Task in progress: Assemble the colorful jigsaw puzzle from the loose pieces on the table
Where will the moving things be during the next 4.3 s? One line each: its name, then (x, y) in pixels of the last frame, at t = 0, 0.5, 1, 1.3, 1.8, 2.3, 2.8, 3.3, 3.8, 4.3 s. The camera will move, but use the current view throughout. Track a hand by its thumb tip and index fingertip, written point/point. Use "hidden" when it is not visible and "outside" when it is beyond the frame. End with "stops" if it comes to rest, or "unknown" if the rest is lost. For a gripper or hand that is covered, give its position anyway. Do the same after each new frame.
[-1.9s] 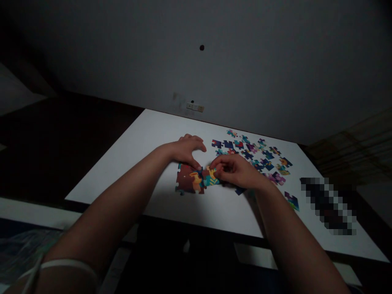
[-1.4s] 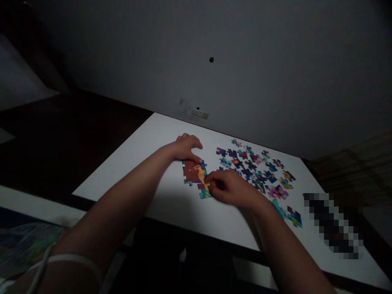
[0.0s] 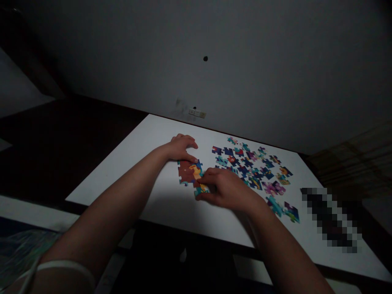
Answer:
left hand: (196, 162)/(196, 151) (196, 162)/(196, 149) (200, 162)/(196, 159) (205, 169)/(201, 163) (204, 171)/(204, 157) (205, 153)/(201, 148) (199, 153)/(197, 147) (201, 157)/(198, 147) stops
right hand: (198, 196)/(194, 187) (204, 182)/(200, 181) (344, 149)/(318, 150) (324, 197)/(311, 193) (276, 212)/(279, 199) (270, 189)/(262, 183) (258, 153)/(252, 152) (266, 163)/(256, 157) (261, 161)/(255, 159) (220, 195)/(219, 184)

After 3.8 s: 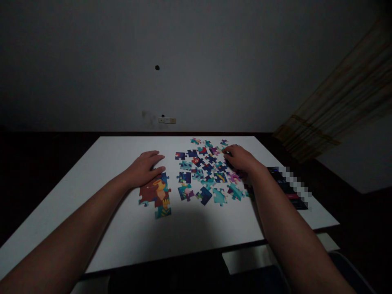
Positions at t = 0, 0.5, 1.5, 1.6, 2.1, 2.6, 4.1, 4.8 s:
teal and purple puzzle piece with pink flower: (186, 194) (188, 193) (180, 201) (179, 202) (182, 203) (178, 201) (183, 207) (183, 207)
left hand: (165, 168)/(164, 158) (166, 169)/(166, 159) (166, 169)/(167, 159) (166, 169)/(167, 159) (166, 169)/(167, 159) (162, 172)/(163, 158) (150, 157)/(154, 153) (157, 181)/(154, 167)
right hand: (225, 154)/(221, 154) (190, 203)/(187, 191) (189, 203)/(173, 205) (189, 204)/(172, 205) (185, 209)/(177, 201) (176, 207)/(173, 205) (187, 178)/(181, 182) (215, 153)/(212, 155)

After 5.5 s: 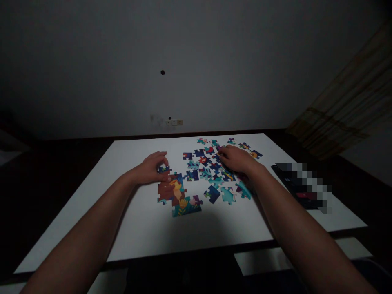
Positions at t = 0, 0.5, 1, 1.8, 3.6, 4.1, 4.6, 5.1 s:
teal puzzle piece with dark red patch: (215, 143) (215, 143) (215, 143) (215, 143) (214, 142) (192, 163) (188, 187) (188, 187)
left hand: (170, 179)/(165, 169) (173, 176)/(167, 168) (168, 164)/(165, 164) stops
right hand: (219, 155)/(218, 155) (219, 157)/(219, 156) (219, 157)/(218, 155) (268, 121)/(258, 120) (217, 148)/(209, 141) (197, 163)/(195, 154) (198, 191)/(182, 179) (196, 193)/(183, 177)

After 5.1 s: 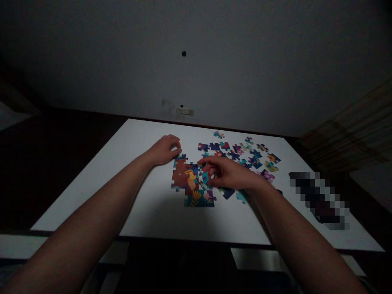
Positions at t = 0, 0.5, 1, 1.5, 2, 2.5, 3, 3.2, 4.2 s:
right hand: (209, 186)/(196, 167) (212, 184)/(200, 171) (209, 177)/(202, 171) (203, 181)/(198, 175) (202, 184)/(199, 181) (201, 189)/(197, 183) (202, 188)/(200, 184) (202, 188)/(201, 185) (229, 157)/(225, 158)

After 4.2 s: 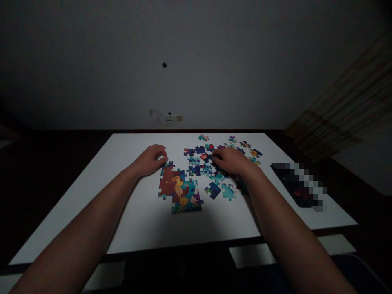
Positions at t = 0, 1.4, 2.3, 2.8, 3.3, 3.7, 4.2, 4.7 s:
light blue puzzle piece with leaf pattern: (194, 161) (194, 161) (194, 161) (196, 158) (195, 161) (194, 163) (193, 166) (192, 174)
right hand: (215, 159)/(212, 160) (196, 163)/(193, 160) (195, 164)/(192, 158) (196, 160)/(195, 155) unknown

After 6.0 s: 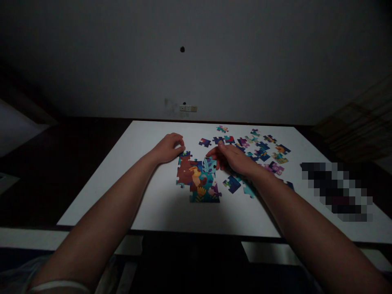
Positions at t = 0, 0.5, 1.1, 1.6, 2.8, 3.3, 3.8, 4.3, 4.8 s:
light blue puzzle piece with leaf pattern: (209, 166) (211, 164) (178, 193) (175, 194) (174, 199) stops
right hand: (214, 140)/(207, 159) (210, 164)/(207, 161) (177, 200)/(174, 193) (174, 222)/(168, 205) (173, 223)/(166, 211) (216, 184)/(207, 179) (226, 167)/(226, 159) (224, 166)/(224, 157) (226, 163)/(229, 159)

